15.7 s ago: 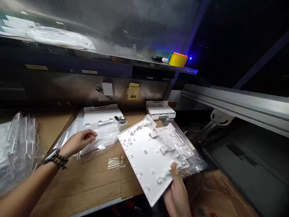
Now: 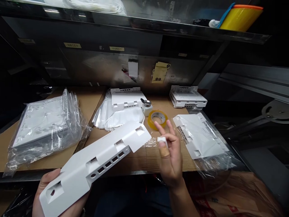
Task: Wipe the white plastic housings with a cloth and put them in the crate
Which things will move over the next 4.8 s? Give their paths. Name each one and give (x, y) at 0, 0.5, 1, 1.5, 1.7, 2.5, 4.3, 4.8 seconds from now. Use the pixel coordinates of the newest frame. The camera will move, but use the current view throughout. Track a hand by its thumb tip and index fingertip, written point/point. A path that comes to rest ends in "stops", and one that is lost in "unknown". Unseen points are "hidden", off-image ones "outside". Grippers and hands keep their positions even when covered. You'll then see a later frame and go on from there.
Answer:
white plastic housing: (94, 164) (96, 164) (109, 158) (106, 155) (105, 155) (102, 153) (121, 165) (122, 155)
small white wiping cloth: (162, 140) (162, 130) (162, 129) (106, 167) (109, 164) (77, 198) (171, 140) (173, 138)
left hand: (65, 172)/(60, 168) (63, 175)/(60, 164) (73, 165)/(76, 150) (71, 166)/(76, 146) (72, 166)/(77, 146) (79, 163)/(91, 140) unknown
right hand: (159, 145)/(158, 141) (159, 132)/(159, 130) (161, 132)/(163, 127) (108, 166)/(106, 165) (110, 165)/(108, 164) (85, 197)/(72, 203) (172, 138)/(168, 136) (177, 134)/(171, 136)

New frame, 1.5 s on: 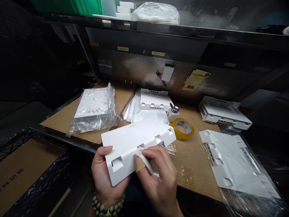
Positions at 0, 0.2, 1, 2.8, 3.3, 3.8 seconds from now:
white plastic housing: (136, 146) (136, 146) (135, 143) (147, 160) (153, 152) (157, 152)
small white wiping cloth: (141, 157) (143, 155) (119, 172) (203, 155) (208, 153) (205, 154)
left hand: (113, 145)/(116, 131) (114, 146)/(116, 131) (120, 145)/(126, 130) unknown
right hand: (142, 157)/(142, 154) (143, 156)/(143, 154) (124, 174)/(117, 175) (207, 152)/(200, 149) (215, 151)/(205, 150) (210, 151)/(202, 150)

